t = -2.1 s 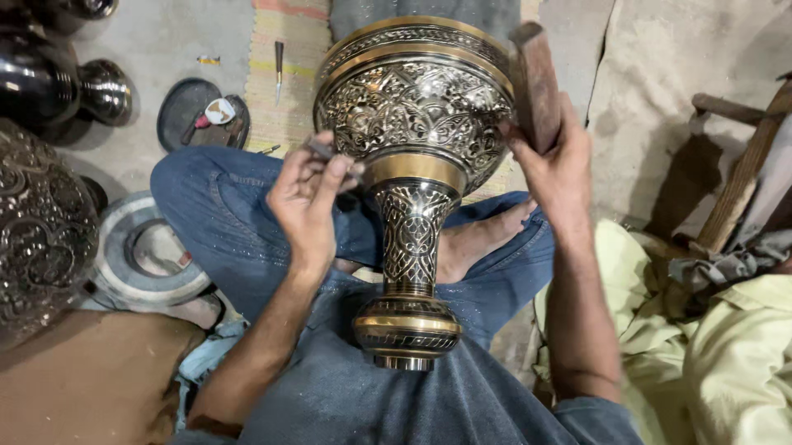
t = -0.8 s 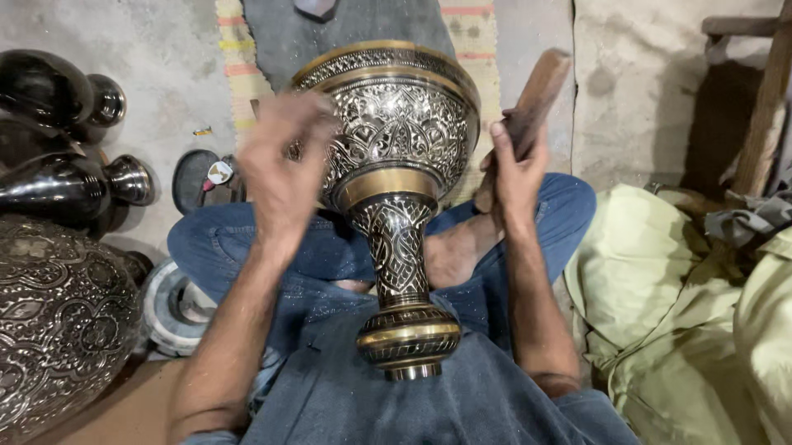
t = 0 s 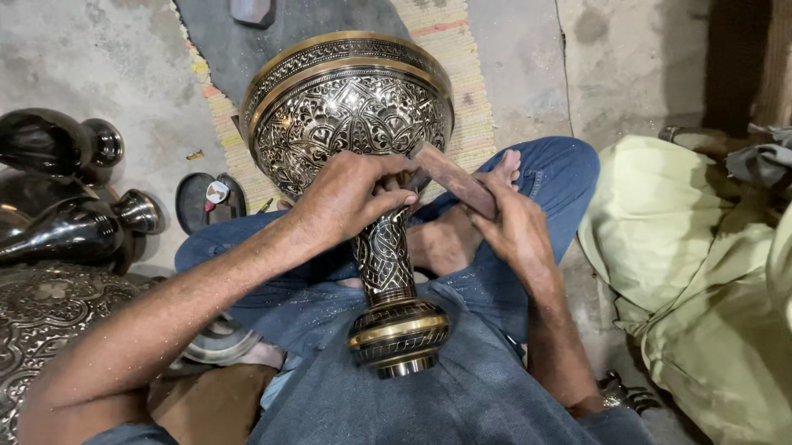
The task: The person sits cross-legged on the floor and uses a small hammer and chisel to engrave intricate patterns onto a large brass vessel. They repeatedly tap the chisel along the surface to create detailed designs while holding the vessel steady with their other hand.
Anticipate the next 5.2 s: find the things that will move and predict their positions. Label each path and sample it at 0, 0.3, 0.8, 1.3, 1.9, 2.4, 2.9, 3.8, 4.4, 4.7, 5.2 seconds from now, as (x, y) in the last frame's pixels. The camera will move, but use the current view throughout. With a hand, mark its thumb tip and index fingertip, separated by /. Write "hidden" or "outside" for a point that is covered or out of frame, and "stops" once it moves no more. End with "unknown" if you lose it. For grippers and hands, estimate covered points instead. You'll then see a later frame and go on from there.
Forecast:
wooden mallet stick: (468, 189) (496, 180) (466, 193) (479, 196) (472, 198) (508, 191) (499, 198) (470, 204) (467, 201) (499, 200) (469, 158)
small metal chisel: (407, 178) (407, 178) (407, 180) (406, 180) (410, 181) (411, 184) (411, 186) (413, 191) (412, 191) (413, 189) (361, 173)
left hand: (411, 200)/(416, 167) (411, 201)/(417, 170) (410, 202)/(413, 171) (408, 200)/(414, 170) (409, 203)/(418, 171) (410, 204)/(420, 172) (408, 207)/(420, 176) (405, 210)/(417, 182) (403, 212)/(417, 180) (402, 212)/(418, 183) (368, 192)/(361, 157)
right hand: (472, 215)/(478, 177) (470, 205)/(484, 182) (471, 212)/(482, 188) (467, 212)/(483, 183) (472, 213)/(483, 191) (475, 212)/(489, 198) (471, 220)/(486, 195) (474, 210)/(489, 198) (477, 211)/(490, 195) (479, 204)/(496, 188) (462, 181)/(473, 153)

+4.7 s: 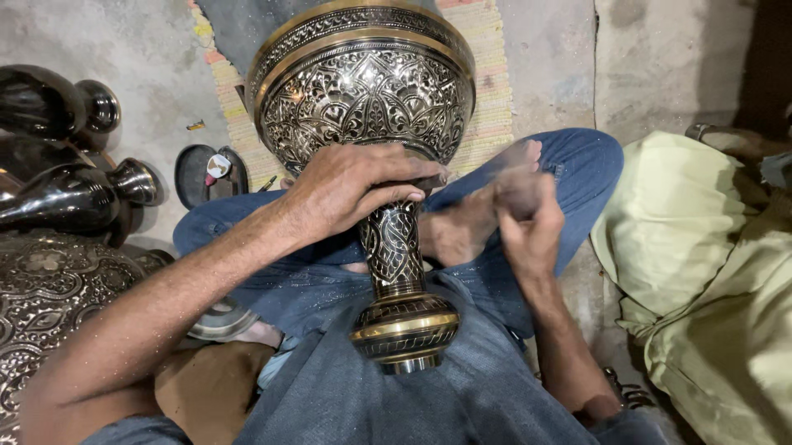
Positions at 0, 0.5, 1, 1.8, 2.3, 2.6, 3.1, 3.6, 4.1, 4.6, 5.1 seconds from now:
wooden mallet stick: (520, 194) (491, 148) (448, 106) (489, 51) (497, 50) (472, 78) (453, 123) (469, 83) (453, 108) (454, 123) (452, 115)
small metal chisel: (432, 179) (377, 160) stops
left hand: (419, 203)/(438, 173) (383, 180)/(378, 142) (377, 173)/(368, 144) (378, 173)/(368, 141) stops
right hand: (498, 197)/(517, 181) (482, 172)/(497, 143) (468, 122)/(453, 83) (458, 102)/(467, 73) (465, 102)/(470, 84) (470, 131)/(465, 96) (476, 136)/(475, 103) (464, 131)/(470, 102) (473, 137)/(471, 106) (484, 128)/(481, 102) (474, 137)/(476, 106)

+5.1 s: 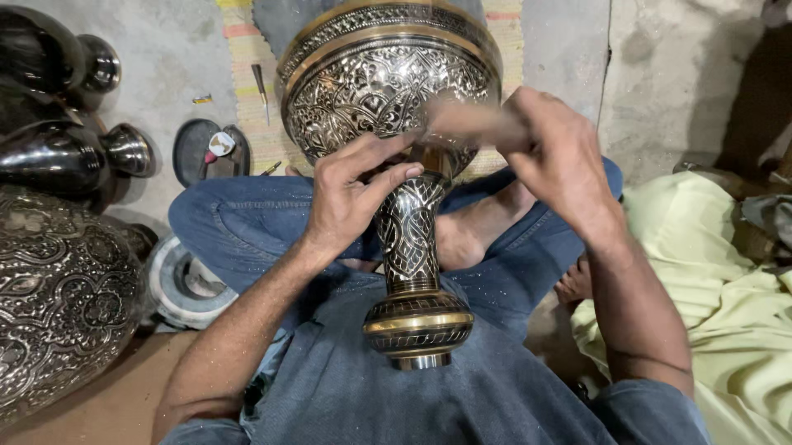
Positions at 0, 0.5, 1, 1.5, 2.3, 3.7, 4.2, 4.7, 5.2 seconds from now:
wooden mallet stick: (493, 125) (507, 111) (506, 267) (495, 274) (481, 282) (496, 134) (510, 120) (503, 129) (493, 128)
small metal chisel: (417, 151) (420, 148) (305, 194) (334, 208) (418, 159) (410, 158) (424, 155) stops
left hand: (412, 171)/(412, 132) (412, 173)/(413, 134) (310, 196)/(296, 179) (335, 207)/(326, 192) (418, 178)/(416, 144) stops
right hand: (509, 149)/(518, 119) (514, 155)/(518, 118) (492, 256)/(509, 197) (402, 273)/(386, 262) (489, 300)/(498, 274) (517, 145)/(520, 112) (511, 149)/(518, 121) (499, 153)/(508, 116) (501, 158)/(506, 124)

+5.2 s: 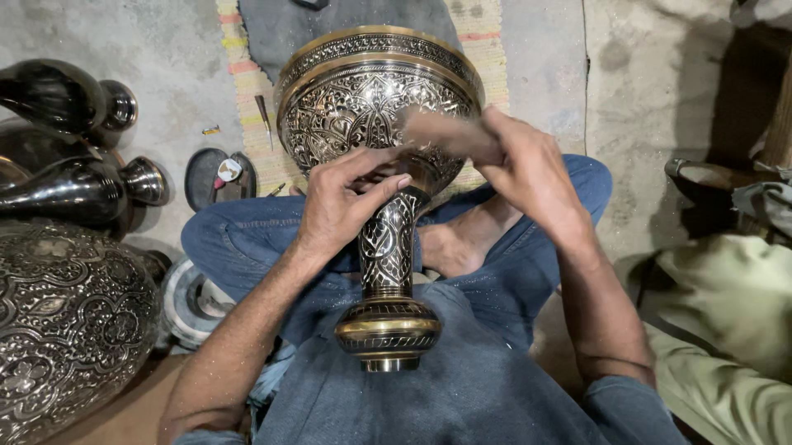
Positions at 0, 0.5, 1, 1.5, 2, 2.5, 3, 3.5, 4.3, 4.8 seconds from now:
wooden mallet stick: (470, 137) (466, 132) (488, 98) (460, 140) (461, 140) (473, 114) (456, 130) (497, 67) (455, 139) (467, 124)
small metal chisel: (402, 164) (394, 163) (392, 162) (389, 165) (392, 165) (395, 163) (380, 164) stops
left hand: (404, 185)/(398, 152) (396, 181)/(389, 155) (395, 180)/(386, 151) (396, 180)/(386, 152) (397, 181)/(389, 155) (397, 182)/(392, 152) (386, 183)/(376, 157) (386, 183)/(379, 154) stops
right hand: (480, 165)/(483, 133) (484, 158)/(478, 121) (471, 124)/(483, 115) (482, 150)/(480, 113) (476, 155)/(477, 118) (475, 162)/(479, 123) (477, 152)/(475, 120) (466, 121)/(479, 95) (475, 157)/(468, 113) (478, 154)/(475, 121)

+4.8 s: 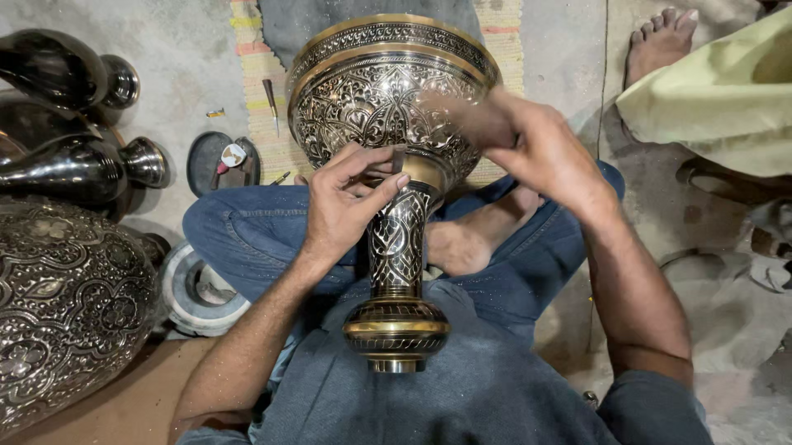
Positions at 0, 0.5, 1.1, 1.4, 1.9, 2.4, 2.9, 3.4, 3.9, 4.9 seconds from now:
wooden mallet stick: (483, 122) (491, 98) (479, 124) (470, 112) (455, 117) (465, 86) (465, 115) (472, 103) (529, 78) (497, 101)
small metal chisel: (398, 162) (402, 160) (397, 159) (380, 163) (382, 163) (382, 162) (383, 161) (384, 160) (353, 201) (382, 177)
left hand: (401, 181)/(396, 152) (404, 179)/(398, 151) (400, 179)/(396, 147) (385, 181)/(379, 154) (388, 182)/(379, 158) (389, 182)/(380, 154) (390, 180)/(380, 149) (391, 182)/(381, 150) (354, 201)/(347, 176) (391, 195)/(378, 167)
right hand: (492, 154)/(491, 119) (480, 152)/(483, 111) (497, 161)/(487, 113) (494, 143)/(490, 104) (486, 130)/(475, 93) (473, 114)/(462, 58) (492, 133)/(480, 85) (497, 139)/(483, 88) (496, 91)/(499, 83) (502, 118)/(487, 80)

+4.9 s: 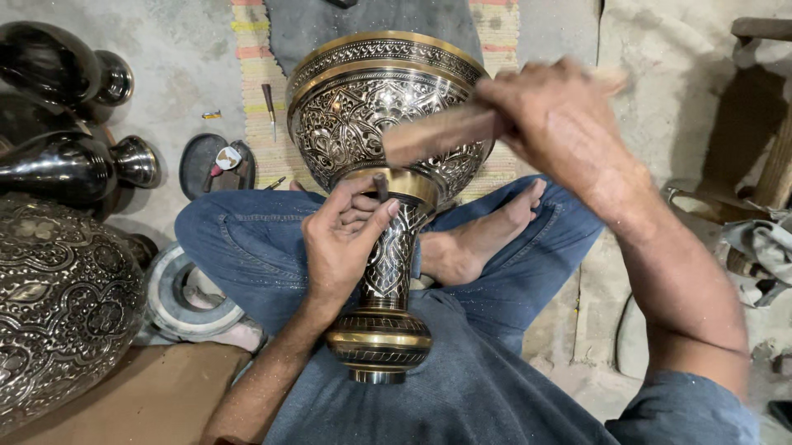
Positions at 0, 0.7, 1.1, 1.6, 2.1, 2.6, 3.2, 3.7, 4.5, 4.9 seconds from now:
wooden mallet stick: (497, 117) (471, 133) (475, 126) (474, 110) (469, 162) (468, 159) (477, 143) (469, 164) (477, 119) (473, 139)
right hand: (502, 134)/(488, 96) (483, 156)/(473, 115) (478, 157)/(472, 117) (486, 171)/(470, 124) (484, 175)/(469, 137) (486, 174)/(469, 124) (485, 178)/(475, 143) (487, 179)/(465, 126) (488, 175)/(493, 154) (492, 161)/(484, 124)

